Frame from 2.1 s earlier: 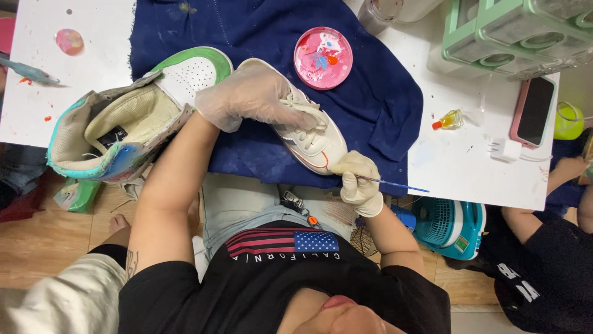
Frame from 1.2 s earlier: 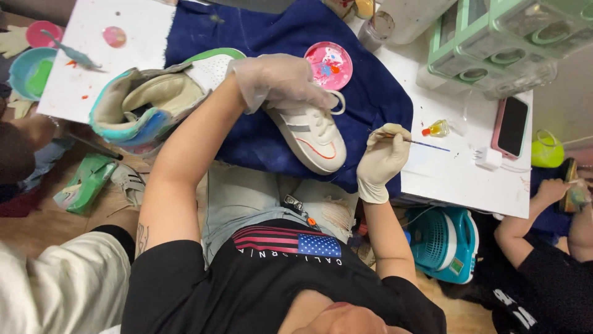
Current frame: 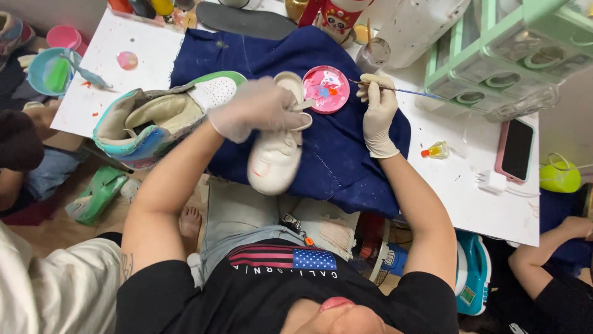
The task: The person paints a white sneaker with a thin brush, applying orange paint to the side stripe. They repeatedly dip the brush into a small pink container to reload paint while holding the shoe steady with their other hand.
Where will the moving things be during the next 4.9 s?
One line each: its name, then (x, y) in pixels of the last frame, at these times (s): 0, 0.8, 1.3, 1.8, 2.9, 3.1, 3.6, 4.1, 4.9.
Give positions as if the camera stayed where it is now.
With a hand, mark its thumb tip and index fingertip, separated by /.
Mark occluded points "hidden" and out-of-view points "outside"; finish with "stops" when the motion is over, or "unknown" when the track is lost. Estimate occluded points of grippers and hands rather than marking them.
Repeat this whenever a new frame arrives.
white sneaker with black stripes: (279, 135) (270, 134) (268, 127) (277, 125) (282, 122) (285, 122) (284, 117) (288, 116) (289, 117)
thin blue paintbrush: (395, 89) (389, 89) (391, 87) (387, 88) (403, 86) (396, 89) (393, 92) (395, 94) (336, 147)
left hand: (305, 125)/(292, 117) (280, 120)/(276, 74) (287, 119)/(284, 90) (312, 97)/(301, 92) (317, 112)/(310, 106) (316, 106)/(310, 102) (313, 101)/(306, 97) (316, 88)/(308, 89) (315, 90)/(305, 92)
right hand: (374, 81)/(364, 78) (371, 85)/(360, 81) (371, 82)/(362, 80) (367, 81)/(358, 81) (382, 82)/(372, 86) (380, 86)/(371, 91) (378, 88)/(368, 94) (380, 88)/(371, 93) (308, 139)/(297, 139)

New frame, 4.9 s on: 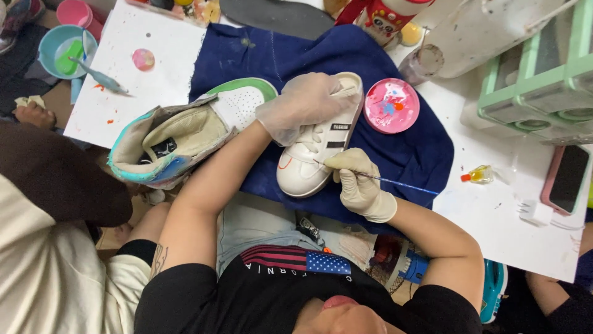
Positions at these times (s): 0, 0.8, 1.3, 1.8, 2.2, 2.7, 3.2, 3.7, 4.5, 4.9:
thin blue paintbrush: (375, 178) (378, 189) (370, 193) stops
right hand: (344, 167)/(330, 163) (339, 179)/(329, 174) (339, 180)/(324, 176) (339, 182)/(325, 176) (339, 181)/(326, 175) (338, 180)/(325, 175) (339, 184)/(327, 178) (341, 183)/(328, 176) (338, 186)/(327, 180) (338, 187)/(326, 182)

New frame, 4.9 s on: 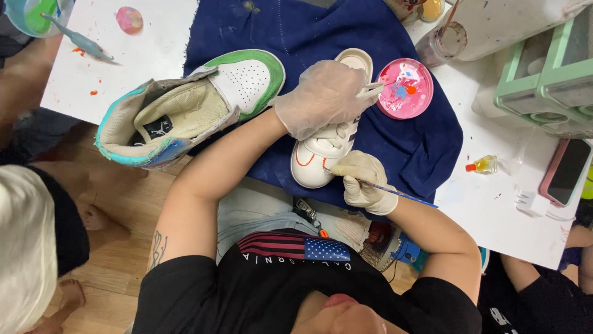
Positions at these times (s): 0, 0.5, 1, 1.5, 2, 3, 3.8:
thin blue paintbrush: (381, 187) (379, 190) (382, 182) (382, 181) (381, 186) (456, 104) (472, 105)
right hand: (347, 176)/(334, 169) (345, 180)/(332, 174) (350, 170)/(336, 162) (349, 169)/(337, 163) (346, 178)/(333, 173) (441, 92)/(431, 96) (454, 93)/(439, 93)

